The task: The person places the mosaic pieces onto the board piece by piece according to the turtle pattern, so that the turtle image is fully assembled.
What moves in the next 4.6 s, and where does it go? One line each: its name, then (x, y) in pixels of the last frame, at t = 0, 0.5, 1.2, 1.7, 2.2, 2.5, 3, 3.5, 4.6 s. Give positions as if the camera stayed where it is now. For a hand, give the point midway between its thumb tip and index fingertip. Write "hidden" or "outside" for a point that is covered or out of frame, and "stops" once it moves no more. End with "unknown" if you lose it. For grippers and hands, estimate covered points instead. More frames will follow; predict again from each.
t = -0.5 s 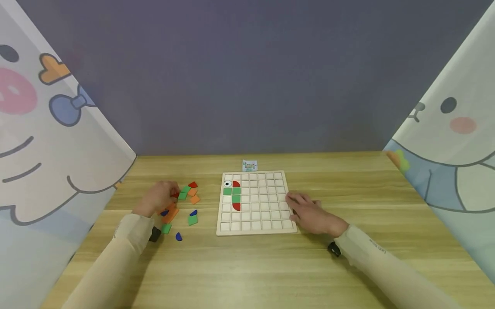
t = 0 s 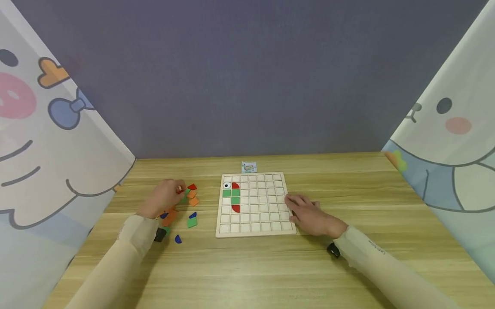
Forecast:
red quarter-circle tile: (179, 190) (183, 215) stops
red quarter-circle tile: (192, 186) (192, 186) (194, 188) (195, 189) (223, 185) (235, 190) (243, 192) stops
left hand: (181, 197) (184, 201) (192, 192) (195, 195) (224, 191) (236, 197) (242, 197) stops

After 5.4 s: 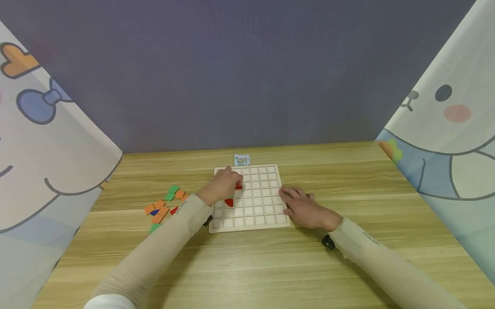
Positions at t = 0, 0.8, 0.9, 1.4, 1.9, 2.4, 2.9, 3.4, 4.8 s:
orange square tile: (186, 200) (186, 200) (186, 200) (186, 200) (186, 200) (186, 199) (201, 191) (228, 193) (238, 195)
left hand: (234, 189) (200, 197) (194, 204) (180, 209) (184, 207) (182, 209) (200, 199) (226, 201) (234, 200)

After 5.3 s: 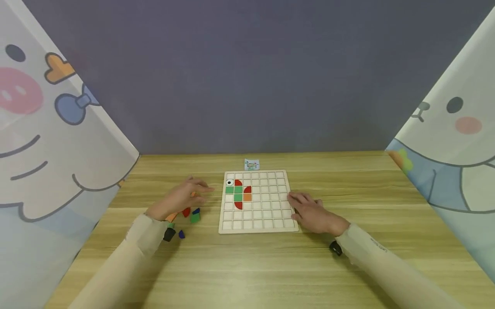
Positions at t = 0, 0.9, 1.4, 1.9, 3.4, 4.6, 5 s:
orange square tile: (176, 211) (176, 211) (180, 206) (180, 205) (237, 198) (247, 204) (247, 204)
left hand: (206, 199) (167, 222) (174, 217) (176, 215) (235, 205) (240, 208) (211, 199)

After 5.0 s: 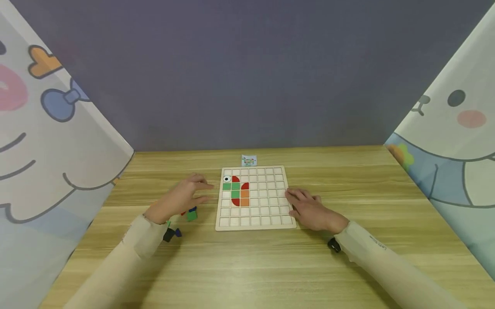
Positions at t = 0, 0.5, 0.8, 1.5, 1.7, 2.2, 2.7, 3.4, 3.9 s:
green square tile: (192, 216) (192, 216) (192, 216) (194, 215) (201, 208) (226, 188) (247, 188) (254, 186) (254, 186)
left hand: (208, 197) (184, 219) (185, 225) (188, 222) (196, 214) (222, 196) (245, 192) (252, 189) (252, 189)

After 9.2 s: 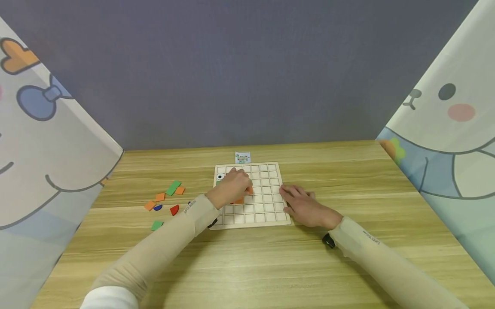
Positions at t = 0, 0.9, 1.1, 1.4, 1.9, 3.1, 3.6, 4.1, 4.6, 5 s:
green square tile: (171, 191) (171, 191) (171, 191) (171, 191) (170, 191) (185, 187) (228, 200) (245, 203) (249, 199) (249, 200)
left hand: (249, 196) (214, 190) (196, 193) (174, 198) (166, 199) (181, 194) (225, 207) (244, 209) (247, 205) (247, 205)

